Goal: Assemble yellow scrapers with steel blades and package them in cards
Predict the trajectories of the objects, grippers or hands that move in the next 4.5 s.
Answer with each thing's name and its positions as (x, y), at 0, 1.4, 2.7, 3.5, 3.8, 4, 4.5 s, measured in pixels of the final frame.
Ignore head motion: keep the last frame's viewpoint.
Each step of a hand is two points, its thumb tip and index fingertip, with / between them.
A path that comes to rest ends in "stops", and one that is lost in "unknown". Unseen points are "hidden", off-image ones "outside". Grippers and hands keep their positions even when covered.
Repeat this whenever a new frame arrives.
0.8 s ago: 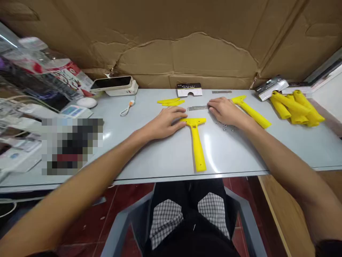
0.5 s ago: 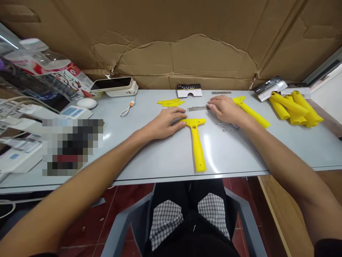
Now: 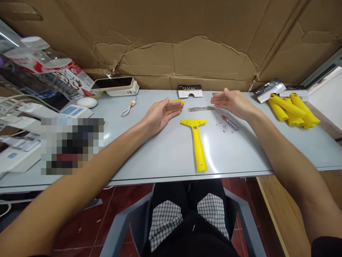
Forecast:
steel blade: (198, 109) (198, 109) (194, 103) (192, 108) (202, 101) (206, 103) (195, 112)
left hand: (171, 97)/(181, 104) (190, 125)/(188, 122) (189, 119)/(188, 112) (190, 120)/(190, 112) (190, 119)/(188, 111) (190, 119)/(189, 112) (186, 115)/(184, 109)
right hand: (221, 82)/(214, 98) (210, 109)/(208, 109) (201, 106)/(206, 108) (202, 111)/(203, 110) (209, 98)/(215, 98) (212, 95)/(216, 94) (204, 114)/(205, 115)

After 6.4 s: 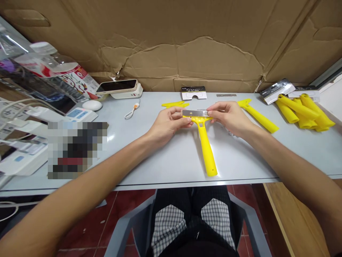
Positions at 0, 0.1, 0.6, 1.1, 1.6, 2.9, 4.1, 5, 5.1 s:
yellow scraper handle: (206, 144) (206, 144) (207, 144) (205, 147) (197, 149) (208, 148) (202, 148) stops
left hand: (194, 120)/(188, 113) (194, 120)/(187, 112) (193, 121)/(186, 106) (193, 120)/(188, 109) (186, 116)/(184, 111) (189, 121)/(189, 117) (186, 117)/(179, 109) (175, 106)/(174, 103) (167, 102)/(168, 100)

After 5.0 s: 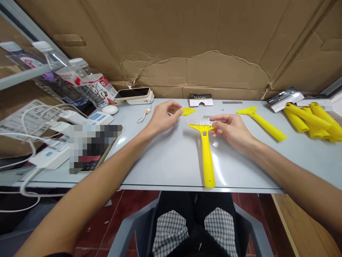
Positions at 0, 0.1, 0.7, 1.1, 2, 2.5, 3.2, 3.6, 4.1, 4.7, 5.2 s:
yellow scraper handle: (207, 153) (207, 154) (206, 156) (207, 155) (207, 156) (208, 155) (208, 149) (210, 147) stops
steel blade: (200, 123) (200, 123) (199, 125) (199, 125) (198, 126) (204, 126) hidden hidden (206, 115) hidden hidden
yellow scraper cover plate: (185, 110) (185, 110) (181, 110) (180, 99) (186, 115) (202, 124) (204, 120) (206, 117) (205, 119) stops
left hand: (182, 112)/(181, 110) (175, 109)/(176, 106) (174, 114)/(177, 109) (171, 101)/(166, 93) (182, 104)/(170, 104) (222, 118)/(202, 109) (203, 94)/(200, 100) (195, 121)/(192, 120) (196, 118)/(192, 115) (196, 118)/(194, 117) (193, 120)/(185, 113)
right hand: (211, 125)/(209, 121) (210, 125)/(208, 121) (210, 126)/(208, 123) (210, 126)/(207, 123) (209, 126)/(207, 123) (209, 125)/(207, 122) (211, 124)/(209, 121) (213, 121)/(211, 119) (215, 121)/(214, 113) (216, 123)/(218, 115) (214, 122)/(212, 117)

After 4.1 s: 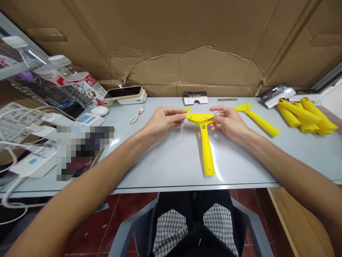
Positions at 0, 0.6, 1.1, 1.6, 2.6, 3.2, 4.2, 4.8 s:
small clear-handled screwdriver: hidden hidden hidden hidden hidden hidden (233, 119) (237, 127)
left hand: (191, 116)/(187, 114) (192, 117)/(189, 115) (188, 118)/(180, 111) (189, 118)/(180, 112) (193, 119)/(193, 122) stops
right hand: (211, 119)/(210, 111) (211, 121)/(213, 112) (209, 120)/(208, 115) (205, 119)/(208, 115) (206, 121)/(209, 114) (206, 117)/(209, 115) (234, 120)/(233, 117) (229, 130)/(226, 132)

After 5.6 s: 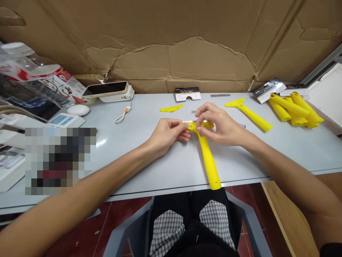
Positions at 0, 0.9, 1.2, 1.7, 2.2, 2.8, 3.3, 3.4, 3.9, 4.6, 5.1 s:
yellow scraper handle: (207, 154) (207, 156) (207, 157) (202, 148) (199, 148) (181, 136) (181, 134) (181, 134) (175, 135) stops
steel blade: (194, 121) (196, 123) (195, 123) (194, 117) (194, 114) (196, 107) (196, 109) (196, 109) (195, 104) (191, 107) (191, 108)
yellow scraper cover plate: (197, 126) (197, 129) (197, 129) (196, 121) (194, 119) (194, 113) (194, 114) (193, 115) (191, 110) (188, 113) (188, 113)
small silver screw: (197, 128) (192, 128) (191, 128) (187, 121) (186, 119) hidden hidden hidden (188, 107) (182, 111) (182, 111)
left hand: (191, 125)/(191, 131) (191, 125)/(191, 132) (192, 124)/(192, 132) (185, 120)/(187, 126) (184, 115)/(185, 120) (193, 132)/(190, 112) (189, 131)/(190, 112) (188, 130)/(190, 114) (193, 131)/(187, 126) (190, 133)/(178, 131) (189, 133)/(177, 132)
right hand: (199, 127)/(199, 129) (199, 122)/(194, 127) (202, 127)/(191, 132) (202, 117)/(201, 117) (195, 121)/(201, 122) (198, 118)/(206, 120) (197, 119)/(206, 121) (197, 119)/(205, 121) (207, 89)/(213, 104) (226, 126)/(224, 128) (225, 132)/(229, 130)

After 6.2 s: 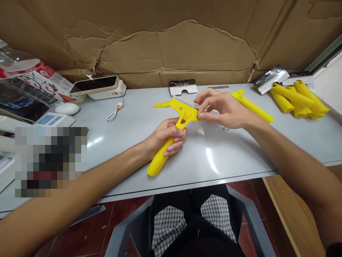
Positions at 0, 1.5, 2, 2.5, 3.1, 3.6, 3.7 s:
steel blade: (186, 103) (181, 99) (180, 99) (182, 100) (185, 102) (183, 101) (182, 100)
yellow scraper cover plate: (185, 110) (180, 106) (179, 106) (181, 107) (183, 109) (182, 107) (181, 107)
small clear-handled screwdriver: hidden (226, 116) (214, 113) (210, 115) (212, 112) (210, 104) (208, 104)
small silver screw: (181, 109) (173, 103) (172, 103) (175, 104) (179, 106) (177, 103) (176, 103)
small silver screw: (198, 117) (189, 108) stops
left hand: (189, 135)/(176, 137) (183, 127)/(171, 122) (185, 127)/(175, 121) (186, 128)/(176, 122) (190, 131)/(187, 119) (189, 129)/(183, 121) (189, 128)/(180, 123)
right hand: (197, 120)/(199, 118) (226, 120)/(225, 115) (214, 121)/(215, 118) (214, 121)/(210, 120) (213, 119)/(210, 119) (208, 107)/(206, 110) (208, 104)/(209, 110)

